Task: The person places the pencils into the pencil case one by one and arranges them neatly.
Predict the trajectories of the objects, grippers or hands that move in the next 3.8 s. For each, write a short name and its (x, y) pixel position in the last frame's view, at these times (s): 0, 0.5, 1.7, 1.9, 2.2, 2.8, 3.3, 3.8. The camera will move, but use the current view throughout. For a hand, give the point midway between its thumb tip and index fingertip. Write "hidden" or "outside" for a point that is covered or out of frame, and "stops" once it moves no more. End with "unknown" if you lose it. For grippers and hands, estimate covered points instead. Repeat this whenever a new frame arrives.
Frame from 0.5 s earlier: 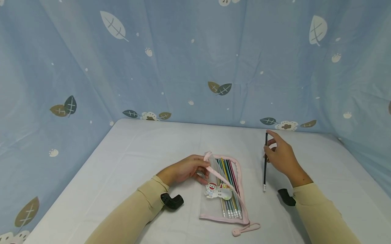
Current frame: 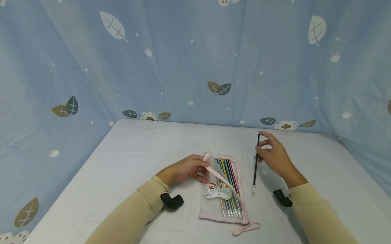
black pencil: (256, 164) (248, 164) (239, 171) (238, 172) (236, 177) (234, 179) stops
right hand: (258, 140) (252, 139) (240, 147) (239, 149) (233, 154) (231, 156) stops

